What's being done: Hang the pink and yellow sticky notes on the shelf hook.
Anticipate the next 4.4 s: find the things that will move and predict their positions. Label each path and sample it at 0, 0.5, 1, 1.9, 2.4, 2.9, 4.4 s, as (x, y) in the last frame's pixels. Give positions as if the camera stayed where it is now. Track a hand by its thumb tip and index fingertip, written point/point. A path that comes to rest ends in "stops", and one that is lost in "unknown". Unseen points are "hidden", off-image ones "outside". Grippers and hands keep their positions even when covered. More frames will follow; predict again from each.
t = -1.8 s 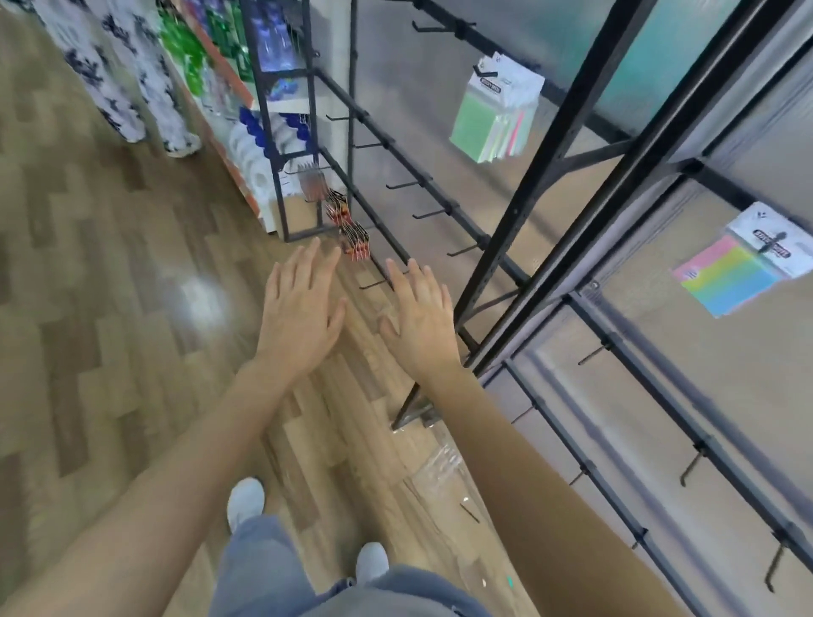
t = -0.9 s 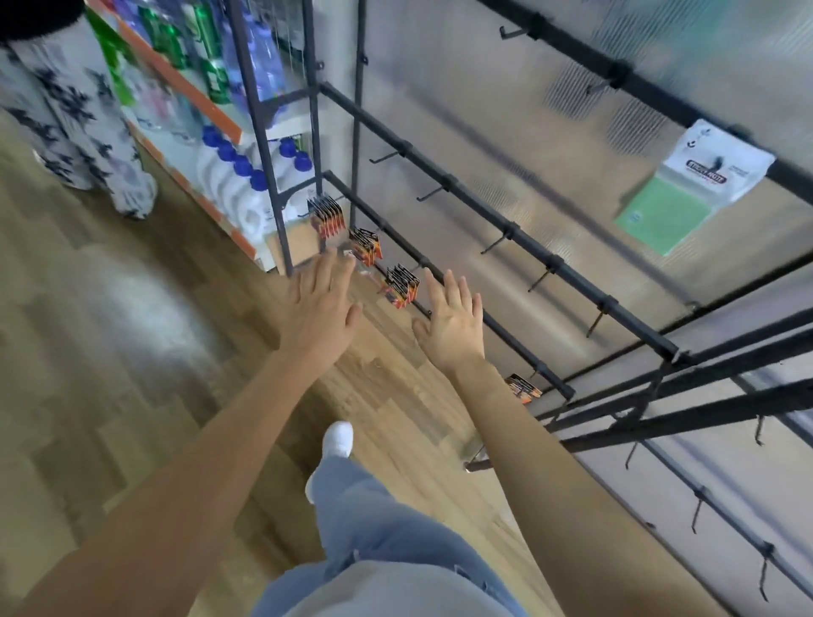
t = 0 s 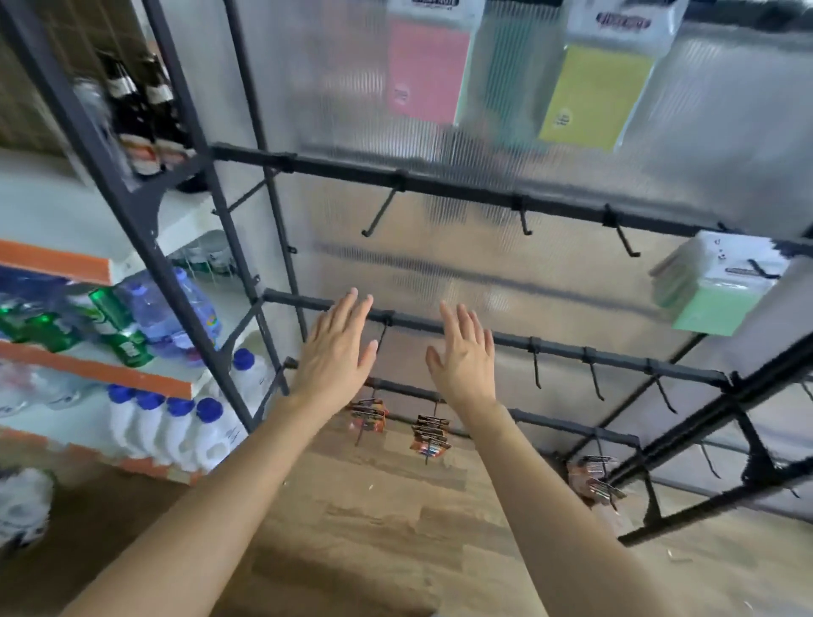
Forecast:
pink sticky note pack: (428, 56) (428, 56) (428, 56) (431, 63) (421, 73) (458, 151) outside
yellow sticky note pack: (601, 74) (601, 74) (601, 74) (614, 74) (648, 64) (637, 188) outside
left hand: (374, 335)/(367, 288) (394, 128)/(396, 91) (411, 13)/outside outside outside (441, 43)/(433, 60) outside
right hand: (432, 340)/(447, 295) (512, 191)/(548, 133) (622, 70)/outside (694, 19)/(662, 22) outside (753, 140)/(709, 135) outside

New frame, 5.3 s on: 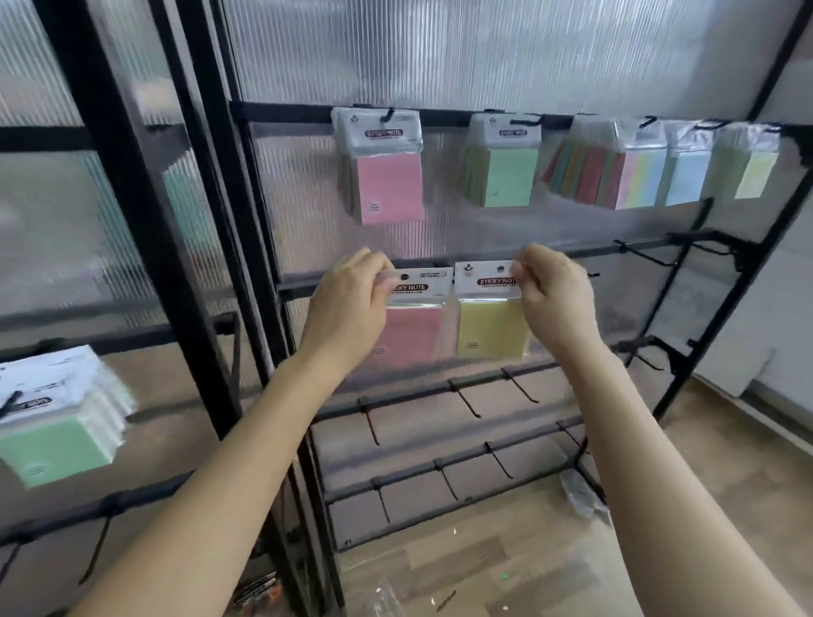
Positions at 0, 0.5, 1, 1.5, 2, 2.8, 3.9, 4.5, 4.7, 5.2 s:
pink sticky note pack: (409, 319) (394, 204) (383, 168) (385, 171) (386, 194) stops
yellow sticky note pack: (490, 312) (494, 227) (476, 209) (482, 218) (530, 257) (720, 258) (785, 184) (789, 160) (772, 163) (776, 163)
left hand: (392, 271)/(390, 283) (381, 146)/(377, 164) (367, 100)/(368, 119) (370, 119)/(349, 103) (460, 240)/(454, 195) (649, 258)/(649, 221) (719, 222)/(709, 194) (731, 222)/(720, 194) (727, 224)/(714, 198) (724, 240)/(705, 218)
right hand: (524, 267)/(517, 278) (510, 179)/(508, 193) (483, 161)/(494, 175) (490, 173)/(497, 186) (545, 220)/(547, 233) (730, 228)/(726, 238) (791, 155)/(788, 163) (795, 123)/(789, 130) (784, 127)/(765, 132) (777, 162)/(783, 134)

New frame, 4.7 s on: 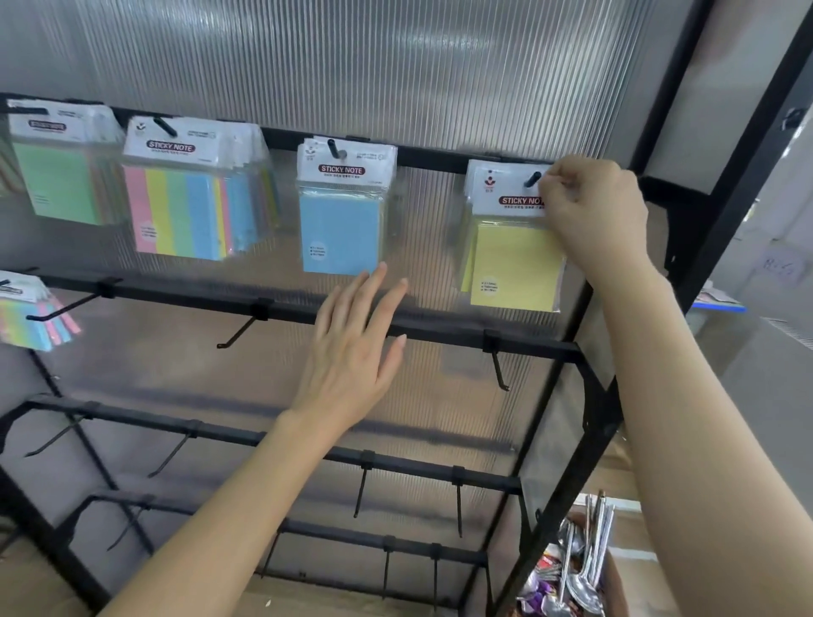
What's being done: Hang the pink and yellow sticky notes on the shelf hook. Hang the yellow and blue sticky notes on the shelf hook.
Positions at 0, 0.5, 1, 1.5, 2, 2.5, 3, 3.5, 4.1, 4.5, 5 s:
left hand: (400, 328)/(396, 278) (389, 354)/(384, 308) (308, 408)/(310, 354) outside outside outside outside outside outside outside outside
right hand: (554, 176)/(536, 183) (537, 241)/(559, 190) (386, 414)/(385, 354) (6, 585)/(22, 494) outside outside outside outside outside outside outside

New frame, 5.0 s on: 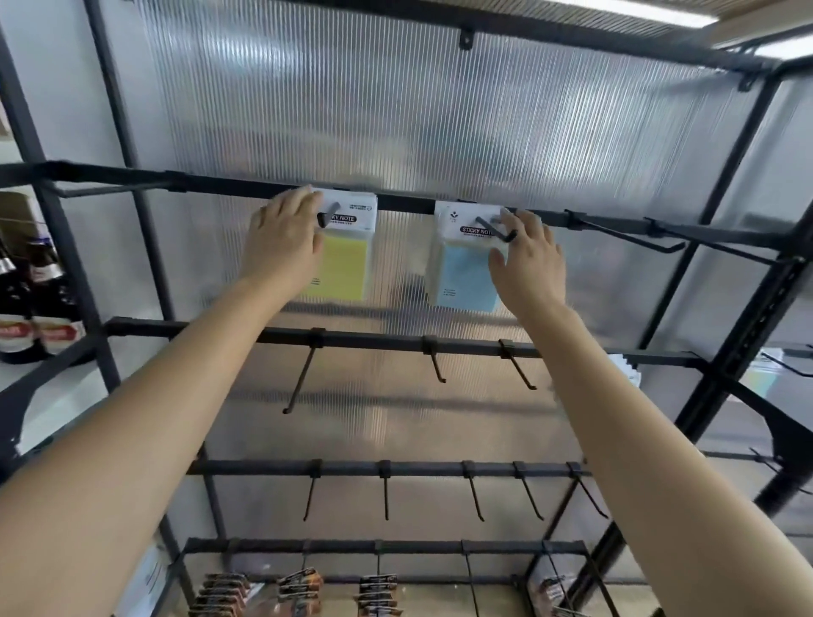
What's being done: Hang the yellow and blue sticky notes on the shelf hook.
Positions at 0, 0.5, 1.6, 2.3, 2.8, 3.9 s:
yellow sticky note pack: (339, 249) (339, 249) (330, 274) (605, 406) outside outside
blue sticky note pack: (469, 260) (469, 260) (516, 281) (757, 454) outside outside
left hand: (315, 227)/(318, 188) (328, 201)/(325, 191) (313, 193)/(306, 199) (627, 344)/(603, 347) outside outside
right hand: (497, 246)/(506, 207) (485, 217)/(497, 218) (576, 221)/(552, 222) outside/(810, 412) outside outside

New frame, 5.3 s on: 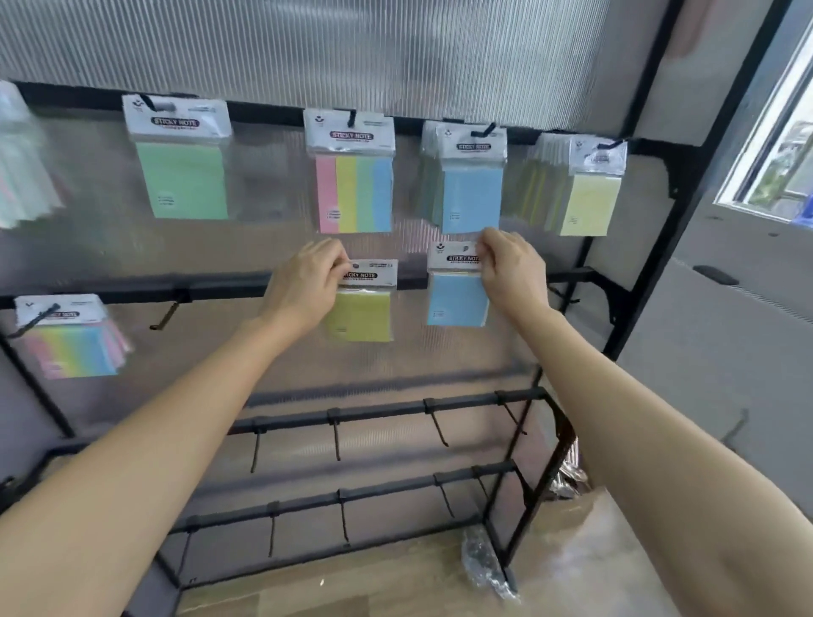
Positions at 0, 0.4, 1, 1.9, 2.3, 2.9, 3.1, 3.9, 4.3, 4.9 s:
yellow sticky note pack: (362, 302) (407, 284) (399, 227) (392, 236) (422, 248) (538, 217) (578, 204) (604, 186) (600, 189) (594, 189)
blue sticky note pack: (457, 284) (493, 225) (484, 178) (477, 179) (483, 172) stops
left hand: (343, 260)/(339, 271) (388, 229)/(382, 241) (381, 166)/(373, 175) (373, 177)/(366, 188) (406, 190)/(398, 201) (528, 159)/(517, 170) (570, 149)/(567, 158) (593, 134)/(590, 143) (596, 137)/(592, 146) (567, 174)/(548, 145)
right hand: (488, 245)/(486, 255) (518, 174)/(510, 180) (506, 118)/(494, 123) (493, 123)/(496, 126) (524, 169)/(522, 147) (552, 283)/(546, 267) (581, 277)/(571, 259) (581, 279)/(567, 258) (579, 278)/(566, 260) (578, 294)/(563, 274)

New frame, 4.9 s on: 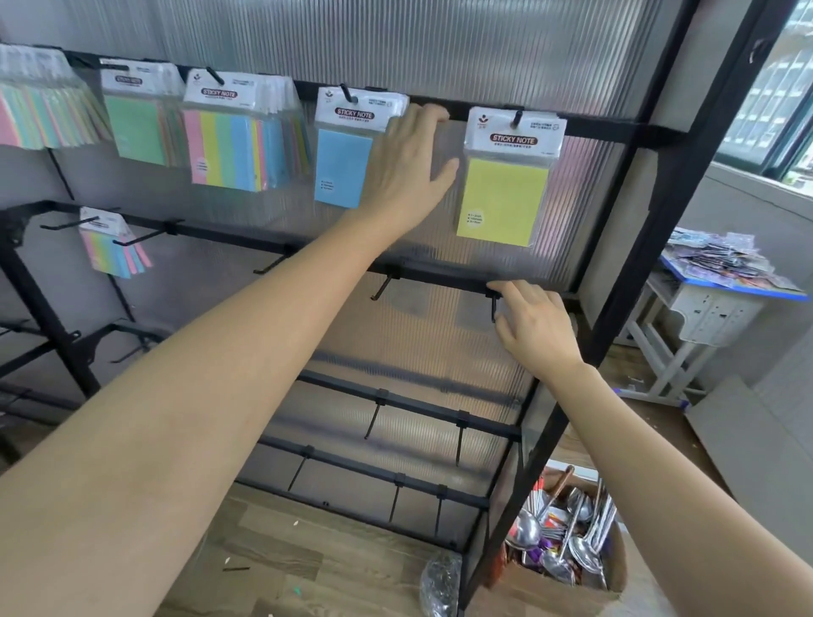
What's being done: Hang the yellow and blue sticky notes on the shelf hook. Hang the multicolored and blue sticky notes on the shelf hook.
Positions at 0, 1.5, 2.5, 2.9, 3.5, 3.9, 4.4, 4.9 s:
left hand: (453, 153)/(442, 117) outside outside outside outside outside outside outside
right hand: (503, 314)/(493, 286) outside outside outside outside outside outside outside

